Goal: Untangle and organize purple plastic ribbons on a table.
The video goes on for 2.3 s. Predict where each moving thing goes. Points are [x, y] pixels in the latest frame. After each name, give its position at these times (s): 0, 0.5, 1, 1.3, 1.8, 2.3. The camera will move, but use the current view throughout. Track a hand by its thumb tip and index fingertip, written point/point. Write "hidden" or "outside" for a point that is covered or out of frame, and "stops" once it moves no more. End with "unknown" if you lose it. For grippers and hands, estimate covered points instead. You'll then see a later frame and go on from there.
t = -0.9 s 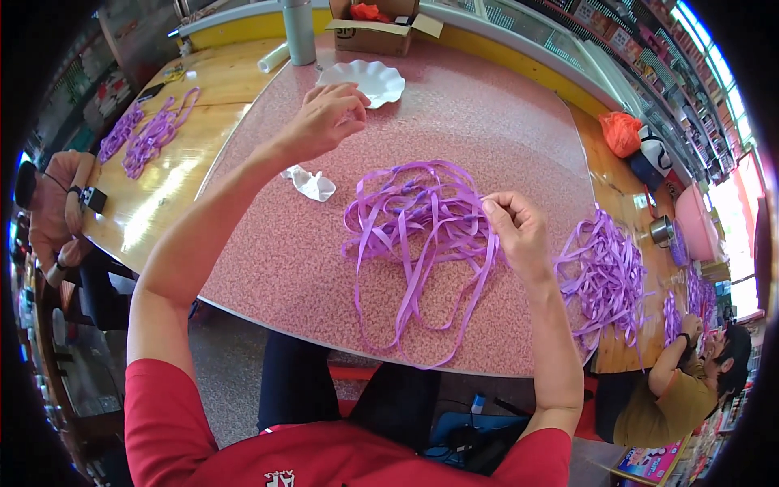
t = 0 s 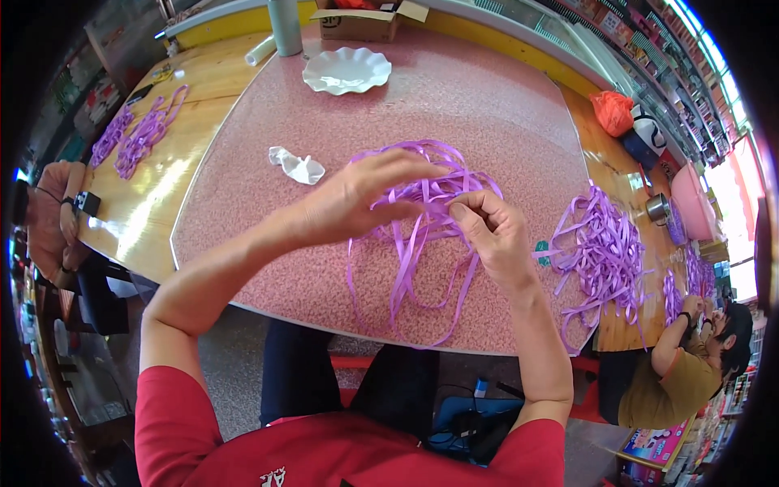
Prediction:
purple ribbon strand: [441, 219] [421, 265] [403, 291] [389, 301] [378, 322] [387, 332]
left hand: [416, 209]/[441, 171] [407, 279]/[425, 239] [389, 300]/[392, 288] [374, 309]/[376, 302] [368, 332]/[364, 311] [376, 343]/[380, 326]
right hand: [456, 209]/[450, 211] [443, 261]/[436, 260] [422, 295]/[414, 288] [397, 311]/[397, 293] [385, 328]/[385, 321] [392, 340]/[392, 337]

